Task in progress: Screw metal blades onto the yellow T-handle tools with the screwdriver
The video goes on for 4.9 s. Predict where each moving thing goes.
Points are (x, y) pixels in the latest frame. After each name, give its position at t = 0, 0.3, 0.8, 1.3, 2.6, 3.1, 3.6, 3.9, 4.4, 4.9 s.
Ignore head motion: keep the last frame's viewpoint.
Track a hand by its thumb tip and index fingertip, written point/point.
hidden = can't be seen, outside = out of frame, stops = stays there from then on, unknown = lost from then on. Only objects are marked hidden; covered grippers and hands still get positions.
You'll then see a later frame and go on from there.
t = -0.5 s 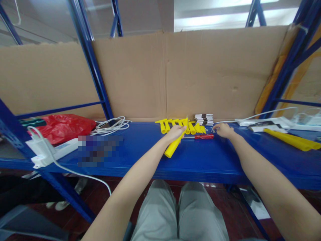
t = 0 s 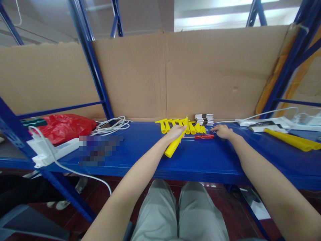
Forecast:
yellow T-handle tool: (176, 142) (177, 140) (199, 132) (202, 130) (169, 131) (165, 132) (166, 136) stops
red-handled screwdriver: (201, 137) (201, 137) (201, 137) (201, 137) (201, 137) (198, 137) (198, 136) (200, 134) (202, 130) (202, 129)
left hand: (185, 126)/(186, 133) (186, 126)/(188, 131) (203, 123)/(208, 126) (205, 123)/(210, 125) (179, 131)/(184, 127) (170, 119)/(170, 113) (171, 126)/(169, 121) stops

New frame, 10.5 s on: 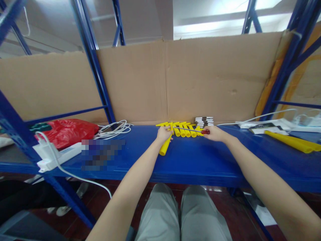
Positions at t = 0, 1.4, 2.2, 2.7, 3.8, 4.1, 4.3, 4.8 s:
yellow T-handle tool: (167, 141) (167, 140) (167, 140) (167, 140) (168, 140) (170, 138) (172, 137) (178, 135)
red-handled screwdriver: (202, 132) (202, 132) (202, 133) (202, 133) (201, 140) stops
left hand: (173, 132)/(171, 126) (171, 131)/(171, 127) (171, 132)/(170, 127) (172, 132)/(171, 127) (173, 130)/(174, 125) (179, 131)/(182, 126) (181, 133)/(184, 128) (184, 134)/(188, 129)
right hand: (204, 135)/(204, 135) (203, 135)/(204, 134) (203, 136)/(204, 135) (203, 135)/(205, 134) (201, 144)/(204, 141) (195, 141)/(197, 140) (192, 135)/(192, 134) (187, 132)/(189, 134)

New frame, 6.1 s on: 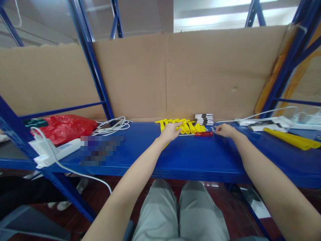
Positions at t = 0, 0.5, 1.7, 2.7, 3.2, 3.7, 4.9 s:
yellow T-handle tool: (173, 133) (173, 133) (201, 130) (171, 126) (176, 130) (178, 131) (181, 134)
left hand: (180, 129)/(183, 123) (180, 129)/(184, 123) (205, 121)/(206, 121) (177, 122)/(181, 116) (183, 127)/(188, 122) (183, 128)/(189, 124) (188, 133)/(193, 131)
right hand: (216, 132)/(216, 134) (216, 132)/(215, 134) (212, 121)/(213, 121) (208, 133)/(205, 134) (200, 132)/(197, 135) (207, 130)/(208, 131) (199, 130)/(198, 132)

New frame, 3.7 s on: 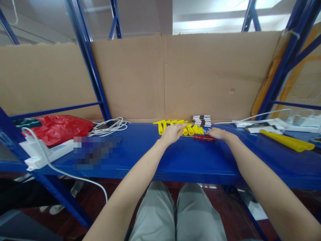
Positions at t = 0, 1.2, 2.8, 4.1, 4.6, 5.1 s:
left hand: (181, 130)/(187, 125) (186, 134)/(191, 133) stops
right hand: (205, 131)/(206, 132) (196, 132)/(196, 133) unknown

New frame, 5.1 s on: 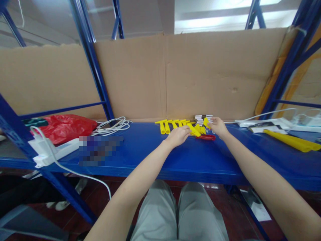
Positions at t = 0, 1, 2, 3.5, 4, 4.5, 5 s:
yellow T-handle tool: (182, 135) (182, 134) (183, 135) (199, 126) (199, 121) (157, 125) (156, 126)
small yellow plastic cover: (206, 123) (202, 129) hidden hidden hidden hidden hidden
left hand: (189, 133)/(191, 134) (188, 133)/(191, 133) (189, 133)/(191, 134) (189, 135)/(193, 131) (186, 130)/(191, 125) (156, 125)/(157, 125) (160, 130)/(159, 129)
right hand: (207, 123)/(207, 119) (204, 129)/(201, 129) unknown

